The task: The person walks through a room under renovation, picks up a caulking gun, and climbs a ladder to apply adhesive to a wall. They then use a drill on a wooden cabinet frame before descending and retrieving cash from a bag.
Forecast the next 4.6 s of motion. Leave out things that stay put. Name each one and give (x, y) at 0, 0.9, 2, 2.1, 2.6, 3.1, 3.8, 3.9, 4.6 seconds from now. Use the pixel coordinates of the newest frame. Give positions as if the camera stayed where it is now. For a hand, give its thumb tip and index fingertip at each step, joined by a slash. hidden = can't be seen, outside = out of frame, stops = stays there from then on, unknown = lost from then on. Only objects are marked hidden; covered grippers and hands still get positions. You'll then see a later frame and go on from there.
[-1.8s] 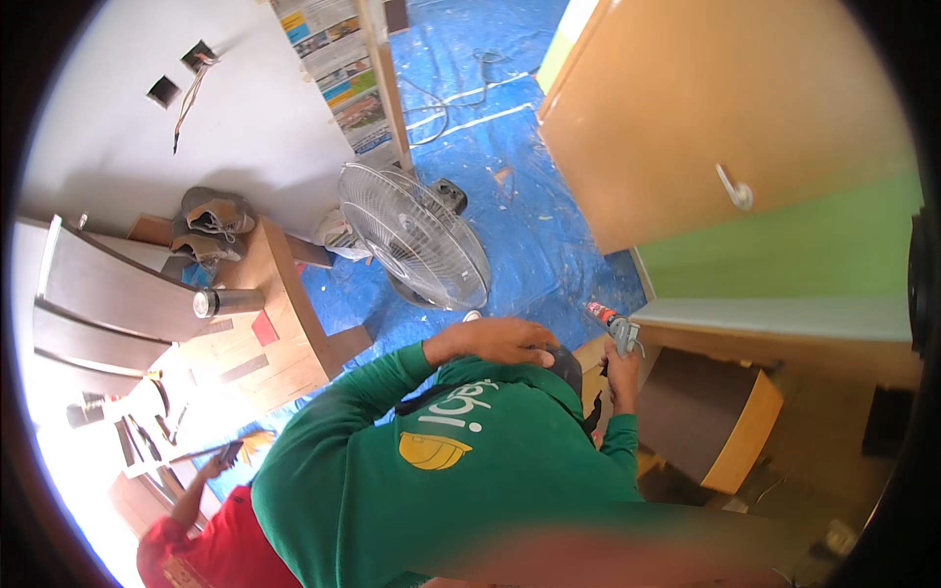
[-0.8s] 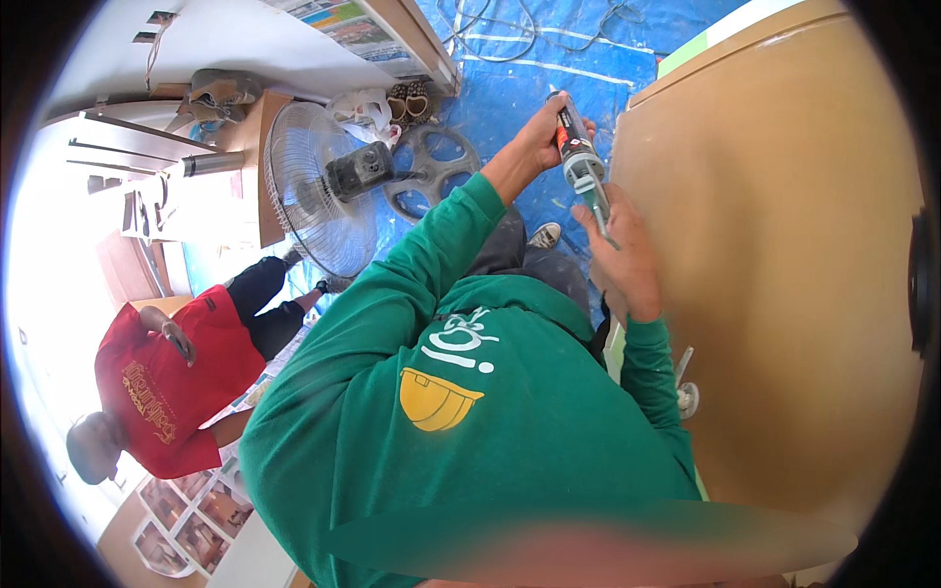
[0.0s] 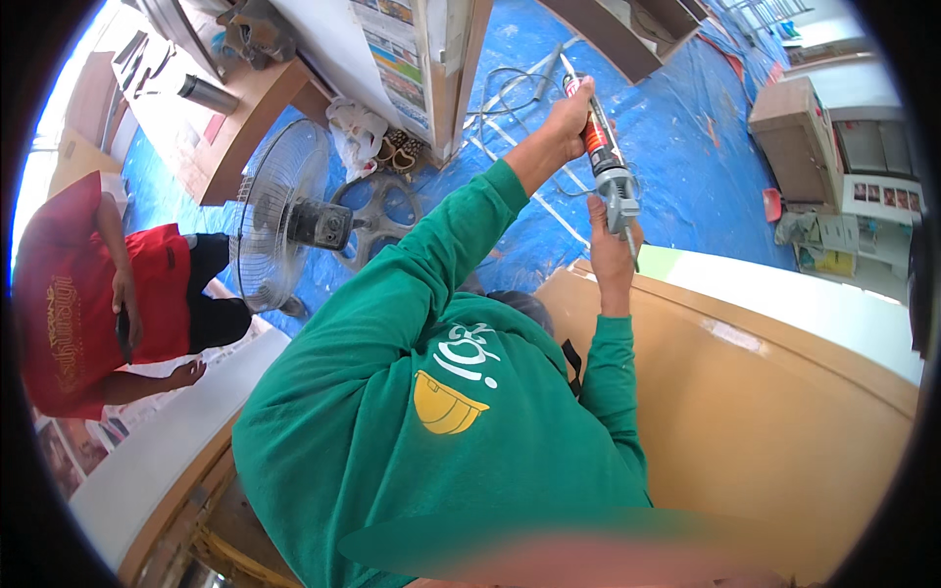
grey caulking gun with adhesive cartridge: (606, 157) (623, 133) (607, 141) (608, 142) (566, 163) (523, 194) (638, 201) (634, 187) (656, 185)
left hand: (586, 79)/(597, 104) (583, 75)/(587, 90) (554, 85)/(598, 111) (556, 90)/(603, 116) (510, 130)/(540, 145) (447, 226)/(451, 230) (447, 259)/(450, 263) (461, 245)/(466, 249) (562, 143)/(558, 156)
right hand: (593, 198)/(600, 206) (620, 174)/(617, 181) (602, 196)/(611, 195) (602, 196)/(609, 195) (568, 210)/(572, 211) (539, 206)/(541, 207) (616, 206)/(620, 212) (634, 186)/(635, 191) (648, 188)/(648, 195)

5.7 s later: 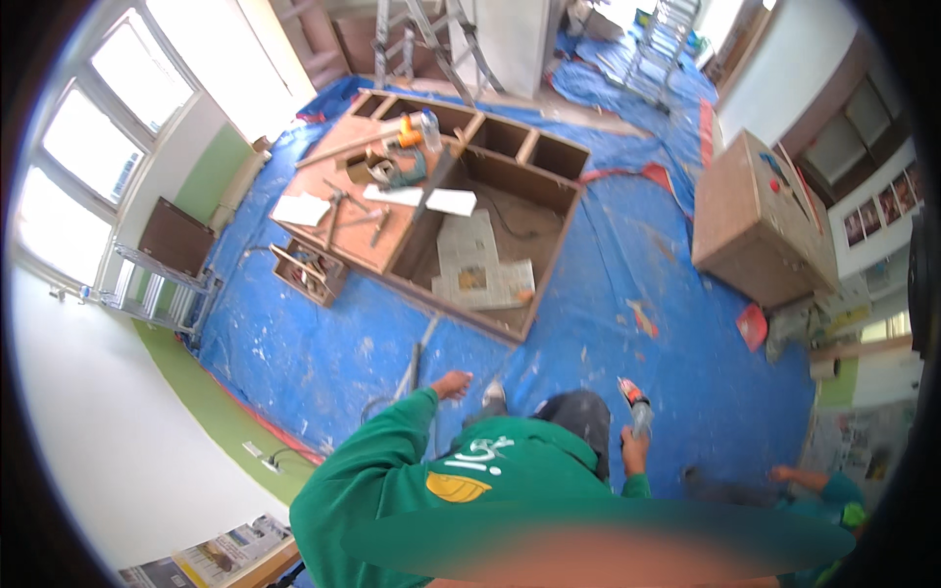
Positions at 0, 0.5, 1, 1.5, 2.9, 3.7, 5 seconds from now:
grey caulking gun with adhesive cartridge: (638, 407) (682, 272) (696, 152) (694, 184) outside outside outside
left hand: (472, 374)/(471, 378) (510, 346)/(497, 349) (585, 262)/(581, 269) (597, 201)/(590, 205) (535, 75)/(532, 81) outside outside
right hand: (628, 427)/(626, 433) (668, 327)/(665, 330) (704, 174)/(700, 179) (689, 180)/(692, 187) outside outside outside

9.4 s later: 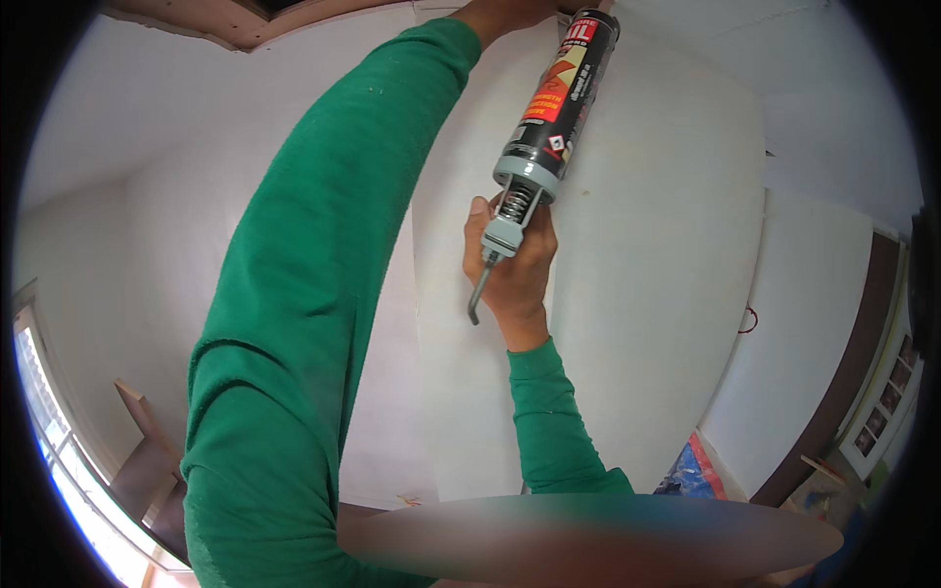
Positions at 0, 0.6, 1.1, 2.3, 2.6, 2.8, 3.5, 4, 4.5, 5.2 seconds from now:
grey caulking gun with adhesive cartridge: (541, 140) (528, 125) (536, 124) (570, 165) (684, 206) (711, 226) (737, 241) (737, 218) (584, 426) (374, 557)
right hand: (475, 210)/(498, 196) (485, 222)/(511, 194) (498, 220)/(523, 204) (539, 269)/(569, 248) (630, 307)/(654, 282) (631, 317)/(663, 288) (671, 326)/(679, 294) (665, 316)/(673, 289) (596, 514)/(587, 504) (404, 554)/(395, 548)

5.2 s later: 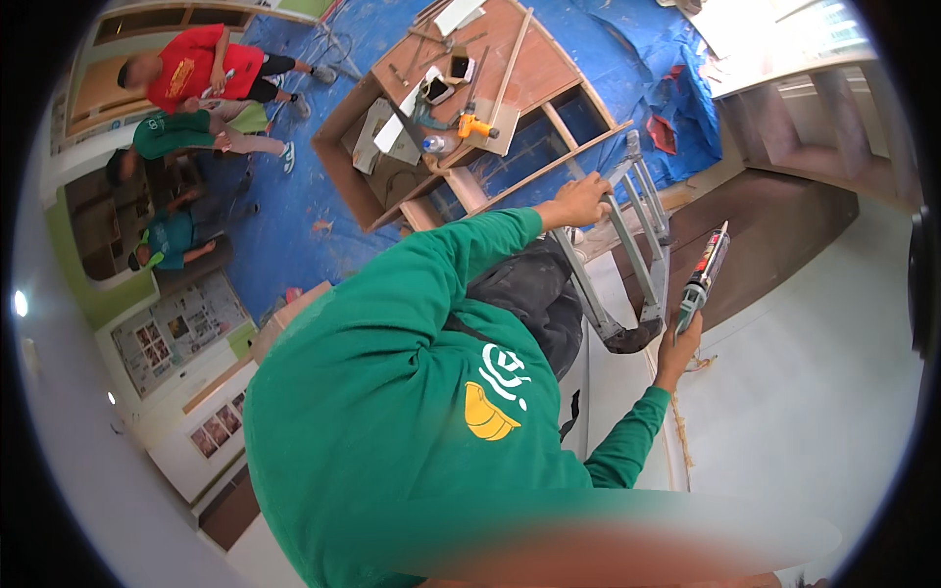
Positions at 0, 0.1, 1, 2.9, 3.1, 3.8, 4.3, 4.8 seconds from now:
grey caulking gun with adhesive cartridge: (700, 284) (698, 274) (684, 260) hidden hidden (388, 284) (397, 261) (451, 180)
left hand: (610, 217)/(611, 194) (609, 213)/(614, 195) (601, 206)/(609, 188) (639, 202)/(641, 171) (566, 232)/(567, 193) (389, 292)/(395, 284) (397, 295)/(404, 290) (417, 286)/(418, 280)
right hand: (674, 313)/(686, 312) (675, 305)/(687, 297) (664, 305)/(679, 289) unknown

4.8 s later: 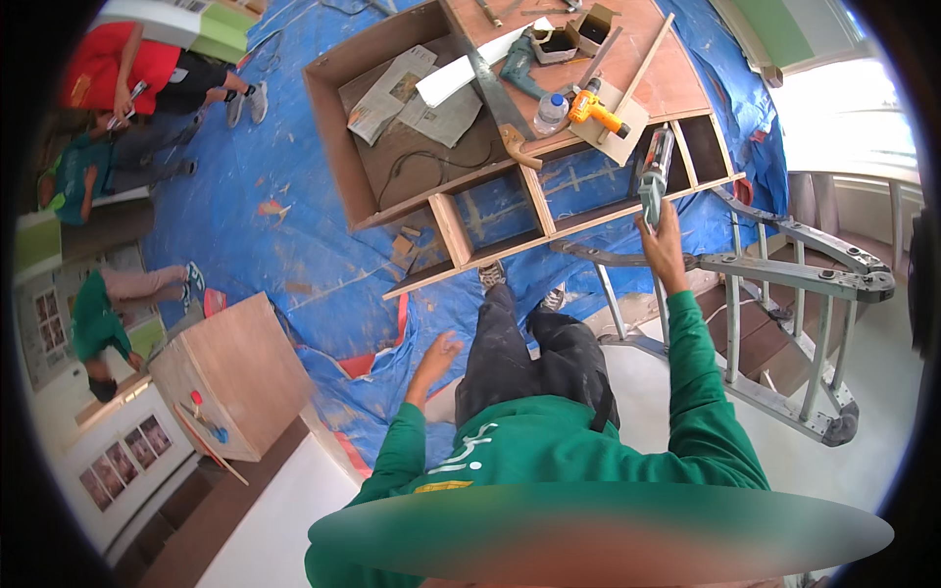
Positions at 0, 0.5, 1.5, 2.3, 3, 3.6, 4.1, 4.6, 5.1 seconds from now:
grey caulking gun with adhesive cartridge: (656, 173) (636, 77) (635, 88) stops
yellow cordless drill: (594, 110) (594, 110) (592, 100) (608, 129) (622, 272) (599, 285) (601, 281) stops
left hand: (459, 344)/(453, 333) (443, 315)/(439, 312) (556, 63)/(542, 48) (583, 37)/(579, 34) (564, 51)/(561, 53) (588, 56)/(585, 46) (583, 50)/(581, 43) (593, 54)/(590, 47) (569, 45)/(568, 38)
right hand: (641, 217)/(654, 205) (640, 111)/(647, 98) (605, 116)/(609, 98) (596, 150)/(611, 137) (612, 278)/(623, 263) (588, 294)/(597, 282) stops

